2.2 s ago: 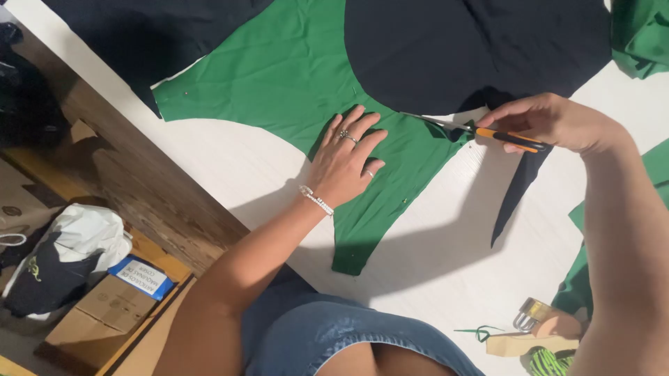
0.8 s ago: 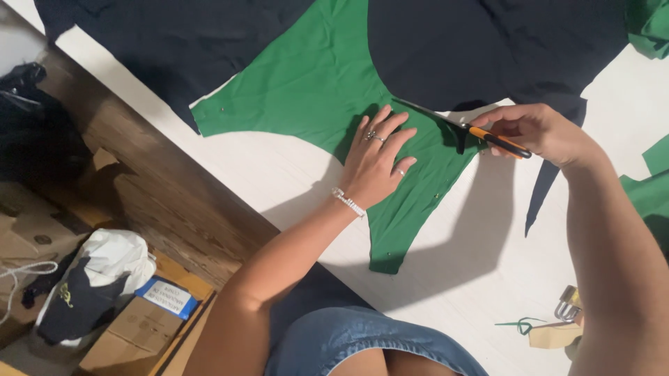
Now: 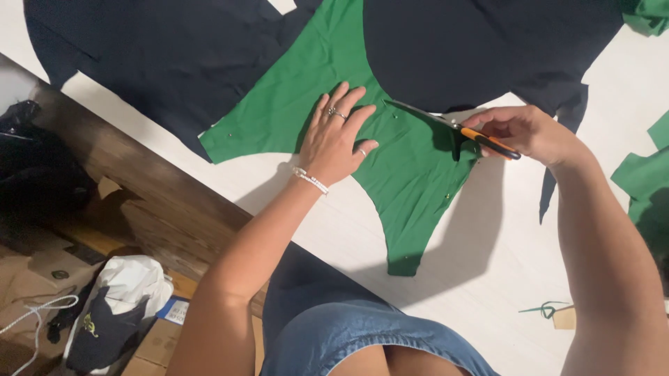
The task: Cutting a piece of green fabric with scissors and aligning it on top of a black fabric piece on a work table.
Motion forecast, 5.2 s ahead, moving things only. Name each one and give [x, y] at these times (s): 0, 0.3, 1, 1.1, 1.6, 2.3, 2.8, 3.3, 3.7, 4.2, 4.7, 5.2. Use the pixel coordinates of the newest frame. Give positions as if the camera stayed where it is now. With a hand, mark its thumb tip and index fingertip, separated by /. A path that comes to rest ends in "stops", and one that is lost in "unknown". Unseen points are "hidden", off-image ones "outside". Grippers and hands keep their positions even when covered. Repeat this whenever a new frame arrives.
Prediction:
orange-handled scissors: [458, 127] [455, 129] [442, 131] [440, 135] [423, 136] [406, 132] [393, 123] [387, 120] [378, 116] [369, 107] [357, 93] [352, 86]
left hand: [373, 143]/[373, 109] [372, 143]/[371, 109] [371, 143]/[369, 108] [371, 143]/[368, 109] [370, 146]/[366, 105] [343, 108]/[347, 70] [342, 108]/[348, 64] [342, 106]/[346, 62] [340, 100]/[345, 57] [327, 56]/[334, 12] stops
right hand: [485, 144]/[466, 129] [480, 145]/[461, 132] [466, 151]/[448, 132] [461, 154]/[446, 136] [435, 163]/[429, 138] [416, 165]/[411, 135] [400, 159]/[396, 130] [395, 153]/[393, 123] [383, 152]/[384, 122] [370, 144]/[372, 114] [356, 127]/[361, 101] [350, 119]/[356, 92]

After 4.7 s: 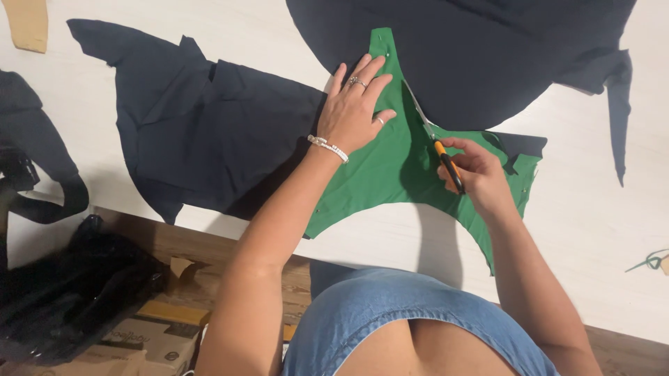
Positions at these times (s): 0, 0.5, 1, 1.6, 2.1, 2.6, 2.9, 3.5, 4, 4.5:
orange-handled scissors: [435, 140] [428, 135] [423, 123] [413, 115] [408, 104] [407, 95] [406, 93] [407, 92] [422, 103] [449, 50]
left hand: [391, 113]/[388, 80] [390, 114]/[387, 78] [390, 114]/[388, 73] [393, 114]/[387, 73] [391, 112]/[386, 72] [389, 112]/[386, 72] [390, 106]/[387, 71] [381, 66]/[389, 33] [386, 80]/[390, 50] [395, 82]/[391, 41]
right hand: [446, 170]/[439, 145] [437, 165]/[432, 139] [428, 153]/[426, 130] [412, 144]/[417, 119] [407, 131]/[412, 110] [404, 120]/[410, 100] [403, 119]/[411, 98] [402, 120]/[409, 97] [439, 119]/[428, 104] [472, 64]/[459, 49]

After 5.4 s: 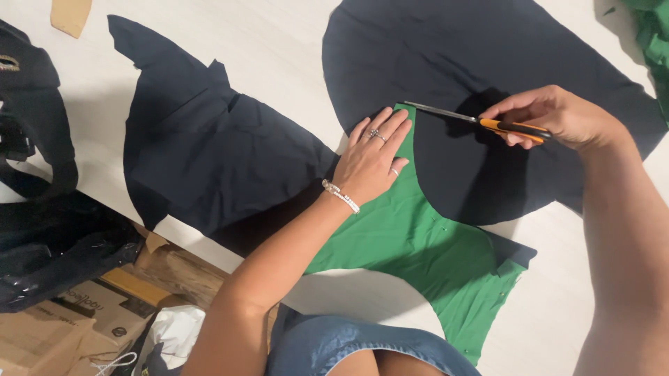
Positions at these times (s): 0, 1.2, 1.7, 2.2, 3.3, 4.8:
orange-handled scissors: [479, 121] [667, 309] outside outside outside outside
large black fabric: [470, 104] [470, 104] [470, 104] [483, 117] [497, 150] [483, 219]
left hand: [403, 159]/[409, 123] [418, 154]/[428, 129] [514, 229]/[536, 207] [509, 226]/[527, 200] [259, 177]/[245, 156] [365, 223]/[357, 209]
right hand: [509, 130]/[484, 119] [653, 309]/[629, 319] outside outside outside outside

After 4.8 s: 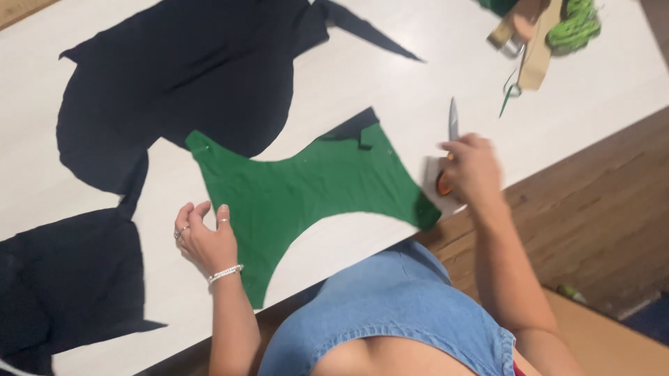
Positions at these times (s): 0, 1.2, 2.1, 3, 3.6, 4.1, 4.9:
green fabric piece: [308, 188] [312, 181] [301, 194] [309, 190] [299, 194] [290, 215] [288, 214]
left hand: [226, 207]/[208, 206] [237, 225]/[218, 218] [259, 292]/[235, 260] [255, 295]/[230, 282] [237, 289]/[235, 286] [264, 297]/[254, 289] [245, 291]/[243, 286]
right hand: [443, 160]/[441, 148] [387, 154]/[399, 141] [254, 288]/[250, 281] [598, 11]/[606, 8] [350, 176]/[354, 175] [252, 303]/[257, 300] [252, 307]/[260, 298]

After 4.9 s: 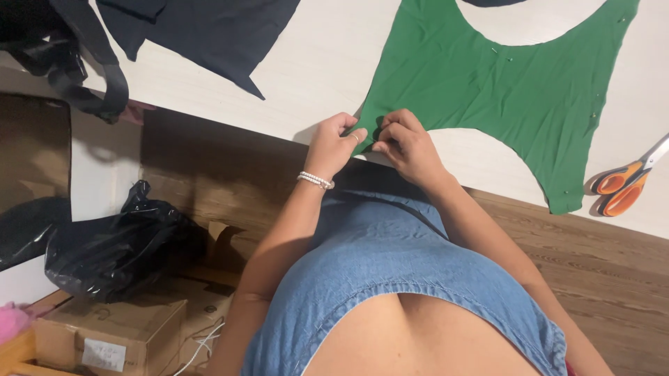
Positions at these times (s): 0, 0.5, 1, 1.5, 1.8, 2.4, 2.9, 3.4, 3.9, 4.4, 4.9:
left hand: [363, 128]/[359, 124] [365, 134]/[364, 124] [359, 134]/[348, 107] [373, 79]/[370, 62] outside outside [468, 50]/[487, 30] [496, 67]/[504, 55] [496, 60]/[502, 43] [500, 56]/[503, 48] [502, 50]/[507, 49]
right hand: [372, 143]/[383, 142] [372, 141]/[381, 139] [414, 119]/[418, 115] [445, 65]/[445, 60] outside outside outside [521, 61]/[516, 62] [547, 78]/[542, 82] [525, 77]/[526, 81] [528, 74]/[526, 79]

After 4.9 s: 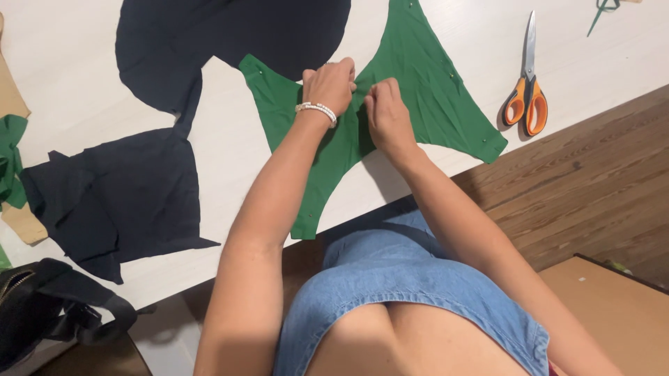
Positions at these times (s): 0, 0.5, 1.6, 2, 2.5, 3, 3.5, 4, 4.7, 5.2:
green fabric piece: [361, 115] [356, 117] [357, 113] [355, 122] [355, 122] [355, 122] [355, 122] [355, 122] [352, 128] [357, 124]
left hand: [348, 85]/[350, 83] [350, 88]/[353, 77] [343, 84]/[355, 71] [379, 120]/[355, 85] [337, 128]/[303, 115] [372, 169]/[364, 158] [383, 167]/[380, 143] [384, 169]/[381, 144] [385, 167]/[382, 142] [382, 156]/[379, 132]
right hand: [369, 97]/[372, 99] [363, 100]/[370, 101] [365, 95]/[367, 94] [622, 1]/outside outside [481, 34]/[473, 34] [363, 119]/[358, 125] [362, 118]/[363, 124] [363, 122]/[364, 126] [365, 124]/[361, 127]

